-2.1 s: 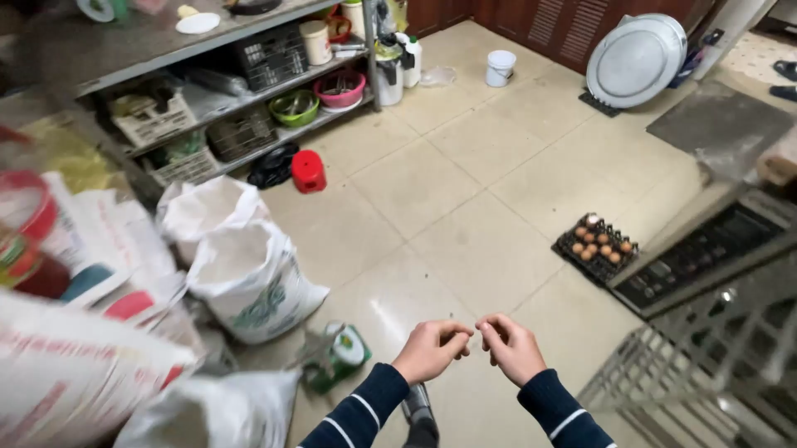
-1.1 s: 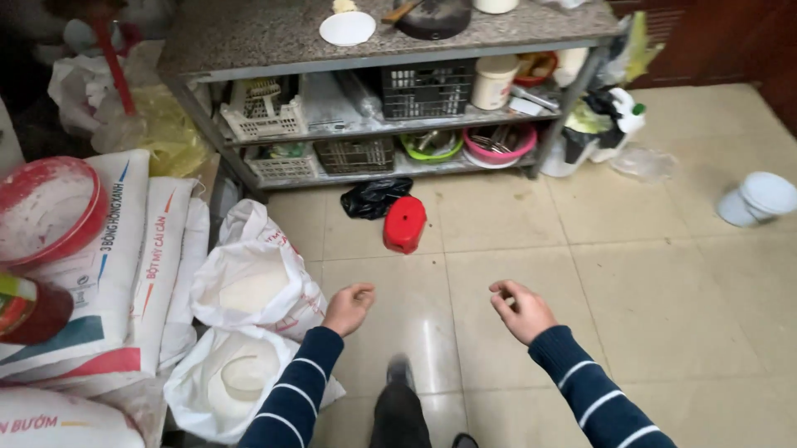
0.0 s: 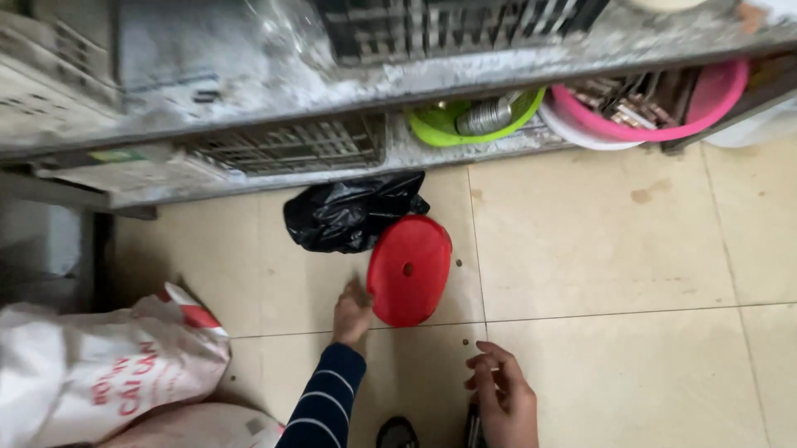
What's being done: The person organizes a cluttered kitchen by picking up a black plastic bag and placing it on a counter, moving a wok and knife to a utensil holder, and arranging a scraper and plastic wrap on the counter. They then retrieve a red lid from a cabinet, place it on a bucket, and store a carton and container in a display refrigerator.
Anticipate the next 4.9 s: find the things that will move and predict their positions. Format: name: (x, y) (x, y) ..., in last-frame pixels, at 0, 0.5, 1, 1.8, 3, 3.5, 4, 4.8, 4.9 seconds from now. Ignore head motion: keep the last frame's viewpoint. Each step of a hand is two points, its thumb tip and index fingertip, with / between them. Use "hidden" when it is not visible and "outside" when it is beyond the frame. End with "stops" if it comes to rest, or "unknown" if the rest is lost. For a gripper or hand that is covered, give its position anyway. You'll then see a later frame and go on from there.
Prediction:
red plastic stool: (408, 270) (511, 264) stops
black plastic bag: (349, 212) (351, 213) (393, 239) hidden hidden hidden hidden hidden hidden
left hand: (377, 292)/(352, 277) (381, 249)/(380, 249) (336, 257)/(352, 259) unknown
right hand: (484, 364)/(476, 348) (473, 330)/(464, 320) (484, 356)/(488, 341) unknown

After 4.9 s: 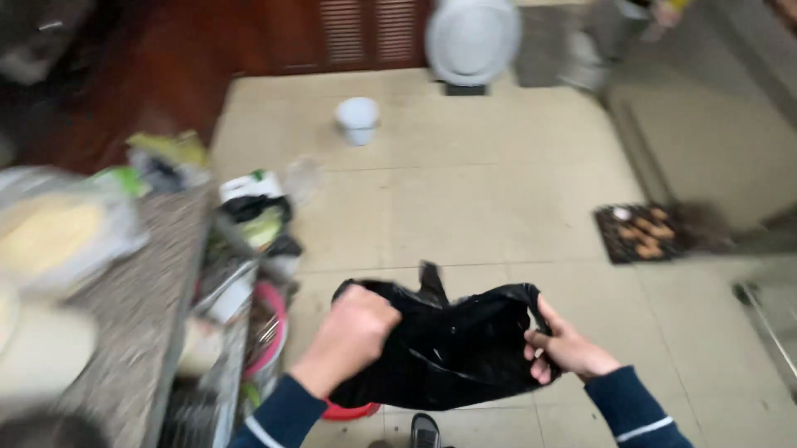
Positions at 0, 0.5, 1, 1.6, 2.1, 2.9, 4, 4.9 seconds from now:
black plastic bag: (448, 348) (494, 256) (430, 186) (319, 145) (307, 246) outside outside outside
lump of pale dough: (350, 323) (470, 230) hidden hidden hidden hidden hidden hidden
round black board: (50, 431) (50, 431) (50, 431) (50, 431) (50, 431) (50, 431) (50, 431) (110, 433)
cream plastic bucket: (40, 348) (40, 348) (40, 348) (40, 348) (40, 348) (11, 331) stops
left hand: (379, 331)/(386, 332) (421, 232)/(421, 234) (373, 191)/(377, 190) (340, 106)/(337, 106) (278, 207)/(272, 213) unknown
right hand: (528, 335)/(547, 292) (565, 268)/(570, 261) (453, 157)/(455, 157) (356, 166)/(335, 164) (272, 197)/(269, 208) (33, 306)/(44, 309) (153, 419)/(162, 423) (181, 383)/(197, 382)

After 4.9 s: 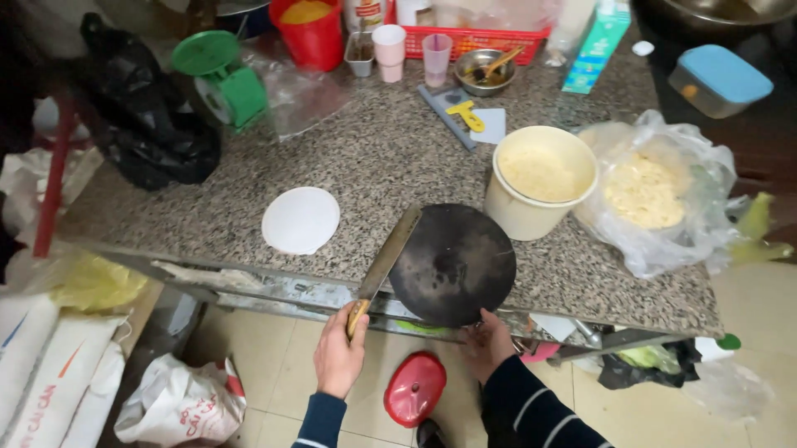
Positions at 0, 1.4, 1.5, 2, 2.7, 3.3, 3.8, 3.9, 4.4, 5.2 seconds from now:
wooden-handled knife: (384, 264) outside outside outside outside outside outside outside outside outside
round black board: (451, 264) outside outside outside outside outside outside outside outside outside
left hand: (363, 317)/(354, 302) outside outside outside outside outside outside outside outside outside
right hand: (481, 310)/(480, 325) outside outside unknown

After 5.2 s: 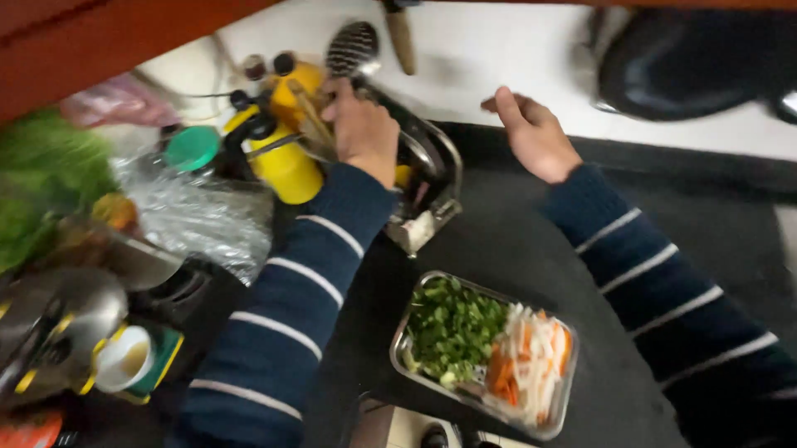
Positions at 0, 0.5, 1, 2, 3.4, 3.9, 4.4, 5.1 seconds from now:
left hand: (376, 126)/(371, 132) (662, 373)/(669, 356) outside unknown
right hand: (503, 92)/(484, 111) (655, 359)/(613, 333) outside unknown

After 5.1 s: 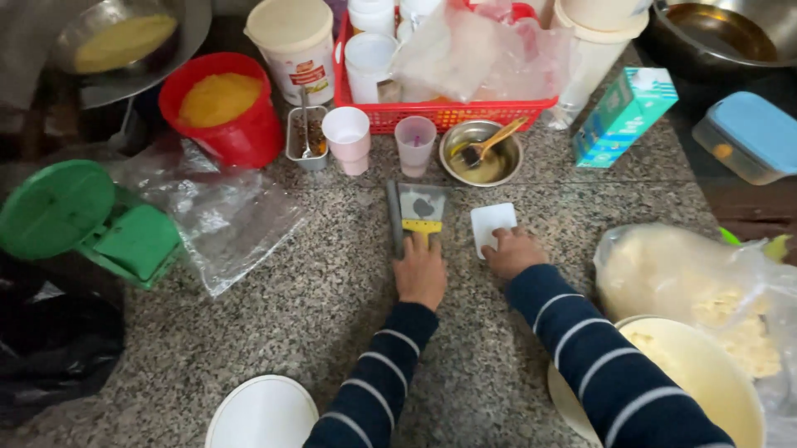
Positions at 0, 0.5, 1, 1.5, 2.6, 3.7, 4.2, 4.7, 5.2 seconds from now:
long gray stick: (395, 219) (381, 222) (386, 286) outside outside outside outside outside hidden
yellow-handled scraper: (421, 217) (418, 226) (411, 295) outside outside outside outside outside (121, 431)
white plastic dough scraper: (493, 227) (476, 238) (447, 305) (452, 409) outside outside outside outside (166, 422)
white plastic crate: hidden hidden hidden hidden hidden (141, 430) outside outside (126, 447)
left hand: (444, 257)/(433, 243) (407, 266)/(384, 235) (406, 347)/(369, 305) outside outside outside outside outside outside
right hand: (482, 242)/(495, 231) (466, 272)/(478, 233) (443, 346)/(453, 308) (474, 444)/(463, 412) outside outside/(175, 431) outside outside outside

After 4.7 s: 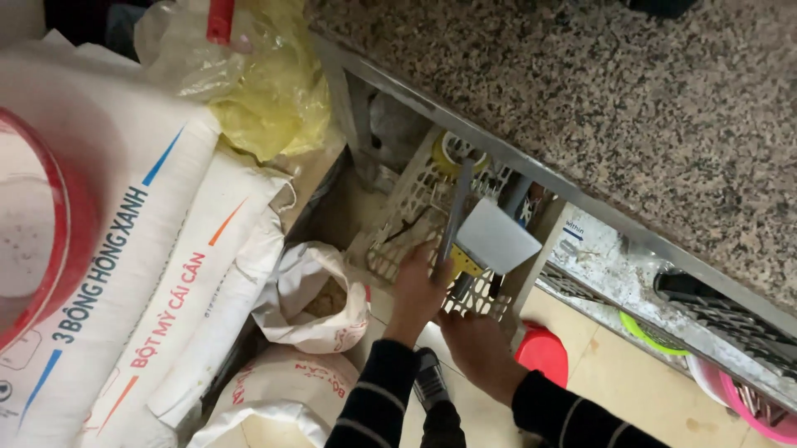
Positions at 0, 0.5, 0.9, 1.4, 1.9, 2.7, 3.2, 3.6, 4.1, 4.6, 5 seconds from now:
yellow-handled scraper: (466, 259) (433, 138) hidden hidden hidden hidden hidden hidden hidden hidden hidden
white plastic dough scraper: (498, 236) (489, 158) hidden hidden hidden hidden hidden hidden hidden hidden hidden
white plastic crate: (455, 230) (438, 157) (443, 183) (443, 183) hidden hidden hidden hidden hidden hidden hidden
left hand: (448, 259)/(440, 243) (404, 345)/(402, 328) (481, 323)/(462, 288) (760, 268)/(696, 217) outside/(757, 203) outside outside (780, 31)/outside outside outside outside
right hand: (466, 327)/(438, 306) (467, 203)/(472, 219) (464, 299)/(453, 279) outside outside outside outside outside outside outside outside

